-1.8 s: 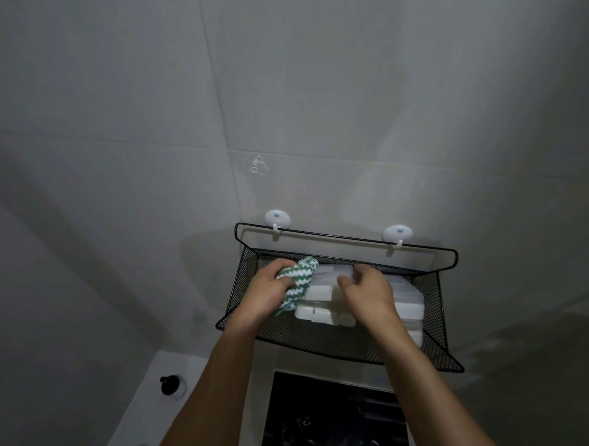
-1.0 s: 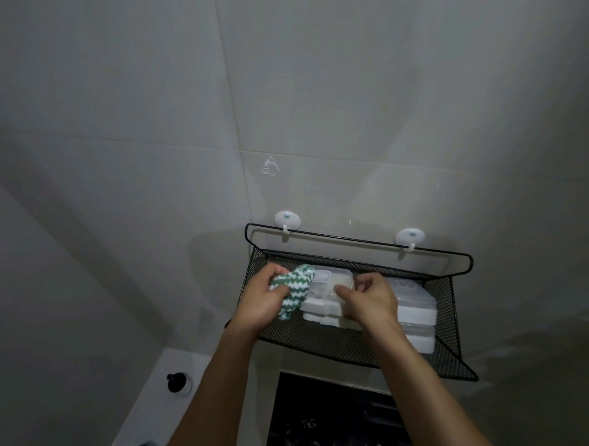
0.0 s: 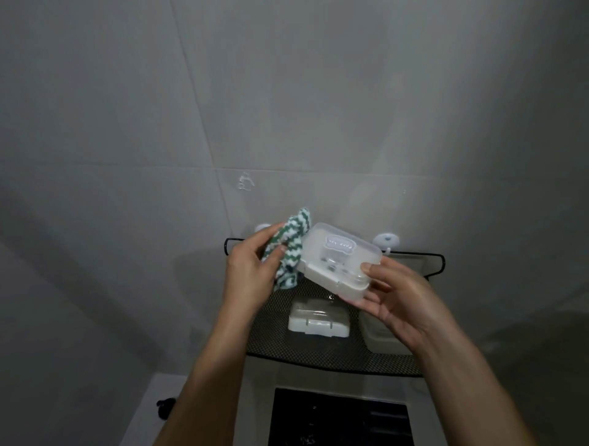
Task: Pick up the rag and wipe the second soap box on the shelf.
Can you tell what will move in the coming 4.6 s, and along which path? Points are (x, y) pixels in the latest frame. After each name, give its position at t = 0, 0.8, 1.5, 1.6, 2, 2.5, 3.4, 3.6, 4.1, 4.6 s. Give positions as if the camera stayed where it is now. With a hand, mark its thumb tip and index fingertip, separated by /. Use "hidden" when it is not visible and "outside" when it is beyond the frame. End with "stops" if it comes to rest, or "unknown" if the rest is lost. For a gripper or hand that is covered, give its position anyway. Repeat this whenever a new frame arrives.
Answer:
green and white zigzag rag: (288, 248) (317, 256) (342, 258) (329, 257) (330, 253) (349, 255) (386, 274) (388, 291) (356, 274) (332, 266)
white soap box with clear hinged lid: (339, 260) (332, 283) (335, 286) (343, 281) (353, 266) (366, 269) (357, 245) (365, 255) (378, 274) (370, 254)
left hand: (281, 248)/(284, 223) (310, 252)/(316, 253) (340, 253)/(348, 247) (326, 253)/(334, 248) (330, 264)/(330, 231) (350, 279)/(362, 247) (366, 296)/(387, 284) (354, 311)/(386, 304) (350, 292)/(353, 267) (341, 268)/(325, 251)
right hand: (360, 273)/(352, 257) (358, 293)/(352, 260) (366, 292)/(357, 275) (373, 288)/(363, 274) (375, 275)/(371, 267) (387, 255)/(378, 240) (398, 251)/(366, 255) (391, 254)/(366, 264) (395, 259)/(378, 261) (381, 257)/(372, 250)

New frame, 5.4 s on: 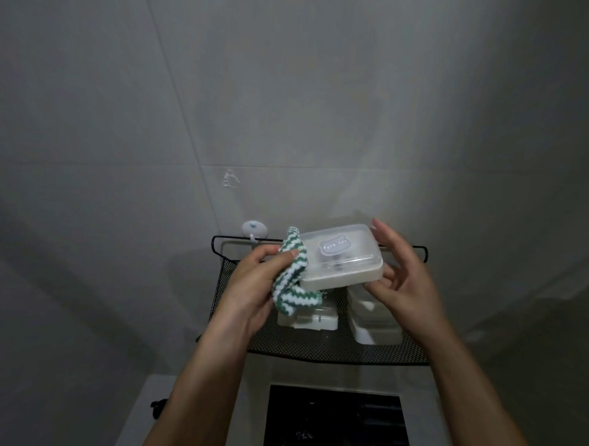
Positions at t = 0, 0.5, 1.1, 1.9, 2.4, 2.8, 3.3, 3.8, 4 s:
green and white zigzag rag: (293, 274) (295, 258) (287, 267) (300, 264) (293, 232) (327, 216) (319, 228) (335, 205) (317, 206)
white soap box with clear hinged lid: (338, 257) (333, 258) (327, 259) (330, 255) (325, 247) (335, 247) (338, 241) (341, 247) (337, 238)
left hand: (300, 253)/(296, 253) (311, 258)/(296, 239) (287, 241)/(293, 243) (296, 256)/(293, 246) (292, 252)/(294, 220) (318, 235)/(334, 208) (316, 225)/(316, 192) (322, 224)/(345, 196) (312, 223)/(320, 192)
right hand: (356, 280)/(372, 224) (349, 270)/(353, 234) (350, 272)/(353, 241) (354, 260)/(357, 250) (350, 255)/(347, 237) (343, 243)/(333, 219) (348, 241)/(341, 211) (358, 228)/(340, 211) (360, 225)/(345, 208)

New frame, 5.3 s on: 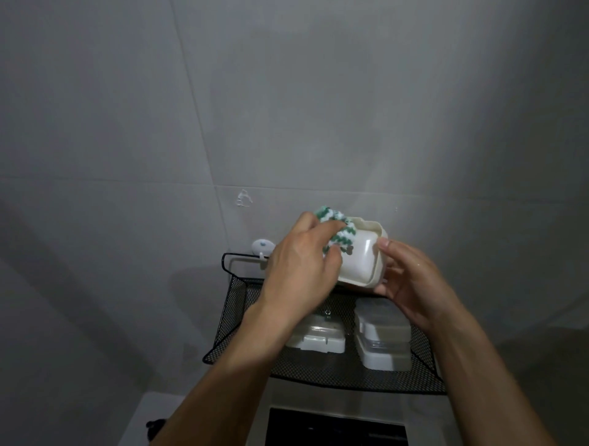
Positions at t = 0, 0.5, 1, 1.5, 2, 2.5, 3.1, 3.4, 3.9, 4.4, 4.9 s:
green and white zigzag rag: (337, 230) (351, 238) (328, 241) (344, 234) (323, 263) (320, 330) (312, 339) stops
white soap box with clear hinged lid: (352, 253) (357, 263) (359, 249) (358, 260) (355, 266) (363, 279) (332, 269) (325, 267) (342, 273) (332, 272) (334, 272)
left hand: (337, 239)/(344, 215) (347, 256)/(376, 235) (312, 253)/(332, 259) (336, 260)/(369, 238) (311, 275)/(328, 273) (312, 327)/(318, 285) (338, 302)/(329, 238) (316, 302)/(298, 242) (307, 281)/(302, 245) (287, 228)/(293, 248) (298, 264)/(295, 252)
right hand: (375, 242)/(355, 237) (381, 236)/(356, 235) (392, 240)/(371, 233) (381, 242)/(362, 236) (387, 255)/(370, 251) (381, 266)/(374, 258) (360, 261)/(353, 250) (354, 303)/(354, 258) (365, 308)/(366, 251) (355, 316)/(358, 253) (361, 314)/(361, 254)

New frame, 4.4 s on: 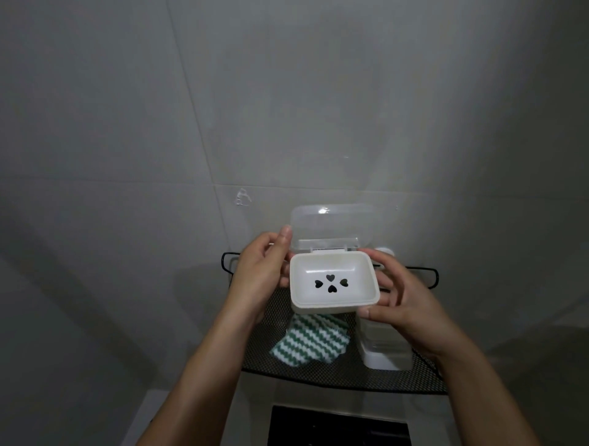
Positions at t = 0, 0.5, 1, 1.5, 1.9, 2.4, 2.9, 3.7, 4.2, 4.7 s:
green and white zigzag rag: (311, 339) (311, 339) (311, 339) (322, 331) (273, 272) (313, 260) (313, 266) (321, 269) (322, 271) (317, 267)
white soap box with clear hinged lid: (333, 271) (335, 271) (351, 273) (353, 271) (343, 266) (336, 265) (332, 260) (338, 248) (337, 247) (343, 261)
left hand: (287, 227)/(294, 248) (299, 264)/(295, 251) (298, 306)/(305, 289) (305, 324)/(312, 320) (258, 258)/(254, 260) (308, 270)/(307, 245) (333, 266)/(332, 247) (363, 286)/(352, 269) (369, 287)/(356, 267) (319, 296)/(323, 280)
right hand: (356, 316)/(359, 252) (362, 314)/(362, 253) (383, 291)/(369, 277) (381, 290)/(374, 276) (374, 282)/(364, 270) (357, 277)/(351, 263) (348, 280)/(342, 264) (367, 259)/(349, 249) (354, 262)/(349, 255) (367, 268)/(364, 271)

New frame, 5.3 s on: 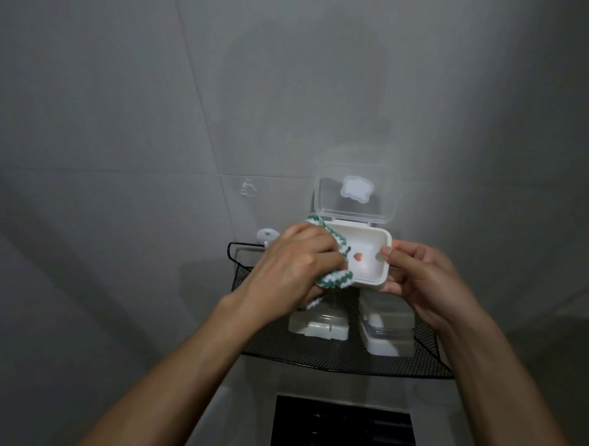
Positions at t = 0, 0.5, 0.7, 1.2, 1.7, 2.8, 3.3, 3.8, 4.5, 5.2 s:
green and white zigzag rag: (331, 253) (296, 261) (326, 243) (356, 275) (333, 257) (313, 278) (317, 319) (327, 316) stops
white soap box with clear hinged lid: (354, 242) (357, 254) (346, 258) (342, 262) (350, 255) (345, 251) (358, 259) (350, 277) (341, 239) (354, 232)
left hand: (336, 281)/(340, 265) (306, 252)/(305, 234) (340, 235)/(331, 225) (358, 264)/(377, 246) (316, 249)/(328, 234) (304, 265)/(303, 255) (327, 314)/(318, 286) (301, 235)/(300, 217) (285, 254)/(281, 256) (328, 287)/(324, 285)
right hand: (378, 252)/(367, 249) (389, 266)/(377, 259) (371, 268)/(361, 260) (372, 273)/(358, 266) (377, 265)/(368, 254) (371, 265)/(367, 253) (386, 265)/(381, 259) (375, 262)/(369, 258) (384, 267)/(378, 255) (380, 265)/(362, 261)

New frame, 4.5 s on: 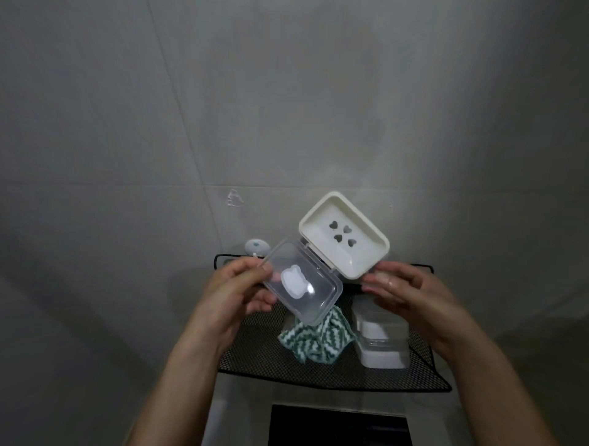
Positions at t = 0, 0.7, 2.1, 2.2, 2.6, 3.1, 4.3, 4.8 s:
green and white zigzag rag: (318, 338) (318, 338) (298, 260) (307, 262) (313, 267) (333, 270) (300, 272) (299, 268)
white soap box with clear hinged lid: (331, 250) (344, 243) (336, 238) (334, 238) (325, 232) (332, 224) (338, 231) (329, 233)
left hand: (273, 268)/(269, 270) (319, 302)/(315, 298) (283, 262)/(279, 241) (295, 266)/(288, 232) (323, 265)/(296, 253) (339, 268)/(350, 251) (331, 276)/(330, 276) (306, 267)/(307, 247)
right hand: (376, 280)/(370, 265) (372, 277)/(354, 273) (351, 279)/(339, 266) (348, 278)/(338, 265) (342, 278)/(333, 264) (346, 270)/(332, 255) (357, 269)/(340, 260) (353, 271)/(337, 262)

